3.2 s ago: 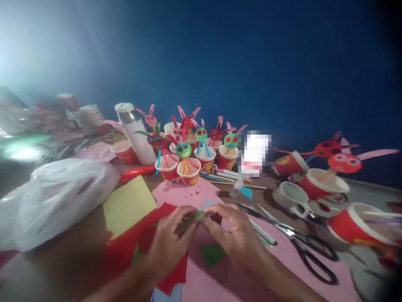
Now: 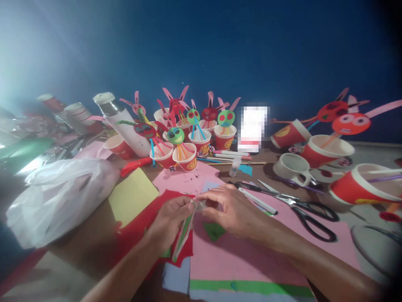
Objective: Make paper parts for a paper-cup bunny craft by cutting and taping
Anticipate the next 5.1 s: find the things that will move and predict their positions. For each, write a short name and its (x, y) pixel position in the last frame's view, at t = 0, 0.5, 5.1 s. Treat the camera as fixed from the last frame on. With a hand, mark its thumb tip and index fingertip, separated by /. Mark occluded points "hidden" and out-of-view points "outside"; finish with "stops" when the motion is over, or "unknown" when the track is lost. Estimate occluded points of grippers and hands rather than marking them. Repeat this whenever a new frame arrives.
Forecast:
bunch of green and white straws: (183, 235) (200, 236) hidden
black-handled scissors: (292, 203) (292, 203) (279, 190)
left hand: (195, 204)/(195, 213) (201, 213)/(198, 213) unknown
right hand: (204, 210)/(196, 206) (205, 207)/(198, 211) (284, 197)/(280, 202)

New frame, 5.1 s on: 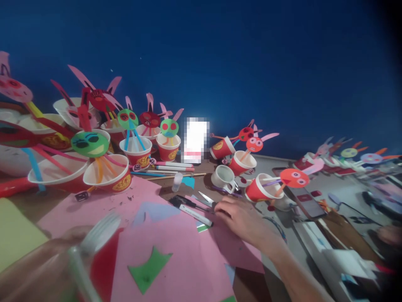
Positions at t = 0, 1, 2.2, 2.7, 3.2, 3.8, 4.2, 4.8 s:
roll of clear tape: hidden (93, 238) (119, 236) (117, 231) (114, 231) (115, 234) (102, 235) (128, 240)
black-handled scissors: (215, 206) hidden (140, 288) (144, 275) (140, 274) (135, 273) (170, 227) (164, 229)

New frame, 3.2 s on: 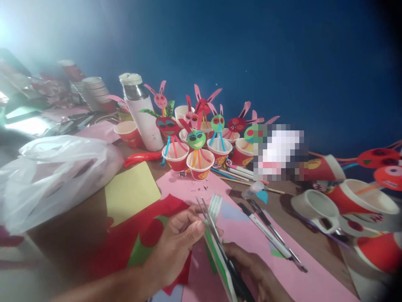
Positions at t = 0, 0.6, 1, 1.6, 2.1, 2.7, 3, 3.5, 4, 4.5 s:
roll of clear tape: (215, 206) (213, 209) (207, 205) (223, 218) (238, 235) (231, 234) (230, 234) (229, 233) (232, 232) (238, 248)
bunch of green and white straws: (219, 263) (218, 264) (214, 260) (228, 282) outside outside outside (241, 301) (240, 300) (228, 297)
black-handled scissors: (225, 252) (225, 248) (250, 228) (251, 226) (243, 216) stops
left hand: (203, 222)/(203, 234) (202, 222)/(200, 234) (196, 216)/(198, 227) (219, 257)/(224, 261) (242, 282)/(237, 292) (237, 267)/(231, 279) (234, 263)/(230, 274) (226, 254)/(227, 263) (225, 250)/(226, 261) (220, 243)/(228, 249)

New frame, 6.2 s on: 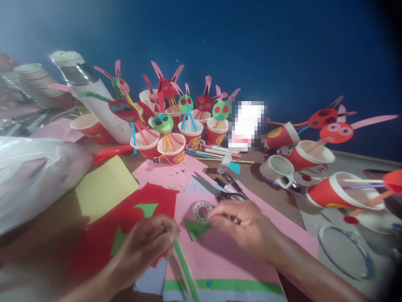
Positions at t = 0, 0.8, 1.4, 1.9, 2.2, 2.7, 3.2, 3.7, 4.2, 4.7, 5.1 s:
roll of clear tape: (202, 211) (202, 207) (203, 207) (203, 212) (203, 212) (210, 209) (213, 208) (209, 198) (212, 199) (211, 203) (212, 206)
left hand: (178, 233)/(179, 235) (190, 217)/(200, 206) (193, 216)/(200, 208) (186, 223)/(194, 220) (189, 221)/(197, 214) (204, 213)/(203, 204) (199, 206)/(202, 207) (194, 194)/(210, 201) (197, 196)/(209, 201) (204, 202)/(210, 203) (203, 205)/(205, 206)
right hand: (209, 225)/(208, 233) (210, 213)/(208, 214) (215, 218)/(211, 218) (213, 225)/(209, 230) (213, 225)/(211, 227) (220, 212)/(216, 208) (212, 214)/(209, 206) (218, 212)/(211, 192) (223, 209)/(209, 193) (220, 213)/(207, 196) (222, 212)/(219, 207)

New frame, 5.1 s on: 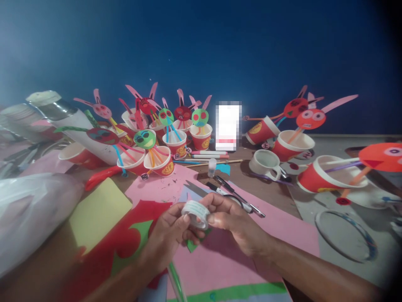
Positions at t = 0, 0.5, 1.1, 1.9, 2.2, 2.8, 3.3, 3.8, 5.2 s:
roll of clear tape: (196, 215) (198, 219) (194, 226) (193, 219) (192, 219) (194, 225) (194, 221) (193, 223) (193, 228)
left hand: (192, 215)/(195, 215) (196, 222)/(198, 217) (193, 229)/(191, 228) (183, 216)/(191, 222) (182, 229)/(192, 222) (190, 230)/(196, 231) (186, 228)/(194, 225) (182, 228)/(187, 228) (179, 235)/(187, 234)
right hand: (207, 219)/(203, 215) (208, 217)/(208, 219) (211, 226)/(204, 225) (196, 217)/(193, 213) (196, 216)/(194, 215) (198, 219)/(192, 214) (198, 216)/(197, 213) (198, 220)/(198, 218) (198, 223)/(197, 221)

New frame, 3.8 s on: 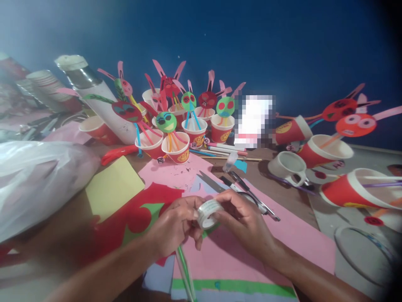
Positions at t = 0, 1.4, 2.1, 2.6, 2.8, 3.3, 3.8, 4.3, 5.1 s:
roll of clear tape: (209, 213) (208, 218) (208, 218) (209, 219) (213, 215) (216, 222) (213, 223) (211, 222) (216, 216)
left hand: (198, 216)/(203, 217) (195, 222)/(202, 222) (196, 218)/(203, 221) (195, 223)/(204, 223) (200, 220)/(207, 220) (204, 224)/(211, 227) (204, 225)/(206, 232) (197, 228)/(204, 226) (207, 226)/(210, 223)
right hand: (214, 211)/(213, 209) (214, 214)/(212, 211) (215, 215)/(213, 212) (215, 215)/(214, 212) (218, 213)/(218, 210) (221, 220)/(221, 216) (219, 221)/(218, 220) (217, 221)/(217, 218) (220, 214)/(220, 210)

